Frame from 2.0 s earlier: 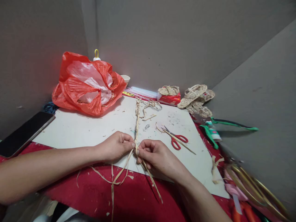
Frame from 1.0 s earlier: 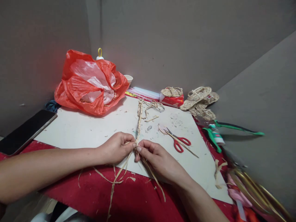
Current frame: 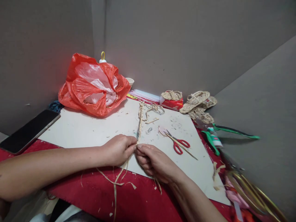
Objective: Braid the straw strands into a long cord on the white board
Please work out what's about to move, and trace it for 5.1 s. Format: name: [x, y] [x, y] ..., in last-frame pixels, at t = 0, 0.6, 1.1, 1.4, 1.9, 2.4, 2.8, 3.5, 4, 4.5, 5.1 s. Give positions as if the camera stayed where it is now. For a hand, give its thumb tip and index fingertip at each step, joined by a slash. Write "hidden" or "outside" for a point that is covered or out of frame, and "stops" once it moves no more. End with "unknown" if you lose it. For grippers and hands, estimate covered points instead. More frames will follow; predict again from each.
braided straw cord: [139, 134] [140, 140] [140, 143] [144, 148] [142, 139] [140, 140] [139, 138] [138, 136] stops
left hand: [135, 148]/[132, 154] [135, 158]/[137, 160] [138, 168]/[136, 142] [132, 186]/[139, 168] [148, 159]/[143, 163] [141, 163]/[142, 162] [143, 149]/[140, 162] [139, 149]/[134, 158] [139, 148]/[134, 155] stops
right hand: [136, 146]/[145, 156] [135, 150]/[144, 160] [133, 153]/[144, 164] [137, 153]/[140, 158] [138, 149]/[140, 160] [136, 151]/[140, 165] [138, 152]/[139, 163] [141, 150]/[140, 156] [145, 146]/[144, 149] [146, 147]/[148, 149] [139, 147]/[140, 147]

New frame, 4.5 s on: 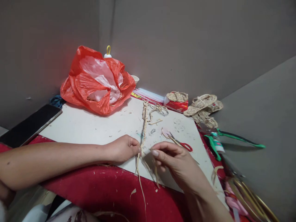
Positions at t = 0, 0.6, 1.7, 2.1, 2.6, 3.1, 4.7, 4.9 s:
braided straw cord: [142, 138] [143, 137] [145, 136] [144, 136] [143, 139] [141, 140] [137, 136] [137, 137]
left hand: [143, 150]/[141, 158] [143, 149]/[139, 157] [144, 150]/[142, 155] [141, 151]/[142, 153] [139, 153]/[140, 155] [141, 153]/[138, 156] [135, 156]/[135, 155] [136, 153]/[135, 153]
right hand: [151, 150]/[152, 152] [143, 149]/[143, 148] [143, 149]/[147, 156] [144, 153]/[146, 160] [144, 154]/[145, 159] [142, 156]/[144, 160] unknown

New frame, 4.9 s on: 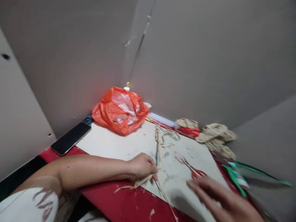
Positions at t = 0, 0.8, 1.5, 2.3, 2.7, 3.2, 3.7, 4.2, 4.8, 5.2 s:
braided straw cord: [157, 157] [161, 153] [164, 155] [162, 161] [164, 163] [162, 160] [162, 157] [162, 156] [163, 159] [165, 161]
left hand: [157, 172]/[157, 172] [162, 165]/[162, 165] [159, 168]/[159, 173] [157, 182]/[159, 174] [160, 192]/[158, 181] [162, 177]/[160, 181] [164, 173]/[160, 177] [162, 173]/[161, 180] [162, 174]/[159, 181] [168, 177]/[160, 179]

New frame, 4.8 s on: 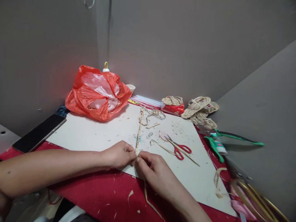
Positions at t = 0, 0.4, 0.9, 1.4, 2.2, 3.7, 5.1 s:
thin curved straw strand: [162, 147] [162, 147] [162, 147] [162, 147] [162, 147] [162, 147] [155, 154]
left hand: [136, 156]/[133, 163] [140, 158]/[132, 162] [140, 154]/[134, 161] [132, 156]/[128, 163] [135, 167]/[139, 161] [133, 157]/[127, 161] [136, 157]/[130, 160]
right hand: [138, 158]/[139, 169] [134, 167]/[134, 177] [137, 148]/[136, 158] [131, 152]/[140, 165] [127, 153]/[130, 169] [137, 158]/[142, 170] [162, 146]/[163, 151]

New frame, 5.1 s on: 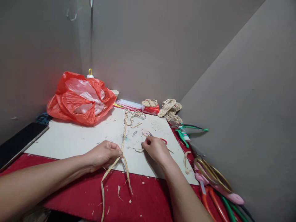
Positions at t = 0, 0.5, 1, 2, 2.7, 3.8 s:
braided straw cord: [123, 142] [122, 142] [122, 143] [123, 139] [122, 139] [119, 159]
thin curved straw strand: [141, 150] [134, 145] [148, 136] hidden hidden hidden
left hand: [125, 153]/[120, 157] [125, 154]/[120, 158] [125, 154]/[120, 157] [126, 153]/[121, 157] [119, 155]/[124, 157] [134, 146]/[133, 141]
right hand: [145, 143]/[146, 147] [135, 146]/[137, 148] [147, 133]/[146, 135] [121, 149]/[127, 160] [118, 151]/[122, 163] [115, 161]/[120, 162]

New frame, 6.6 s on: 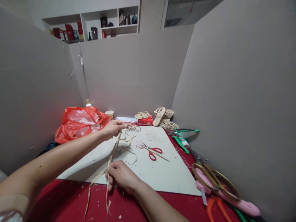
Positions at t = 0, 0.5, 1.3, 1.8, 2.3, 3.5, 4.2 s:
wide flat straw strip: [118, 139] [94, 178] [95, 181] [96, 184] [102, 188] [121, 182] [114, 187]
left hand: [130, 126]/[127, 128] [103, 160]/[103, 159] [104, 169]/[103, 170] [106, 167]/[101, 171] [107, 170]/[102, 174] [109, 162]/[106, 168] [111, 167]/[105, 172]
right hand: [108, 172]/[107, 177] [105, 167]/[107, 175] [107, 165]/[108, 174] [107, 165]/[110, 177] [106, 164]/[110, 177] [106, 164]/[111, 172] [113, 171]/[118, 179]

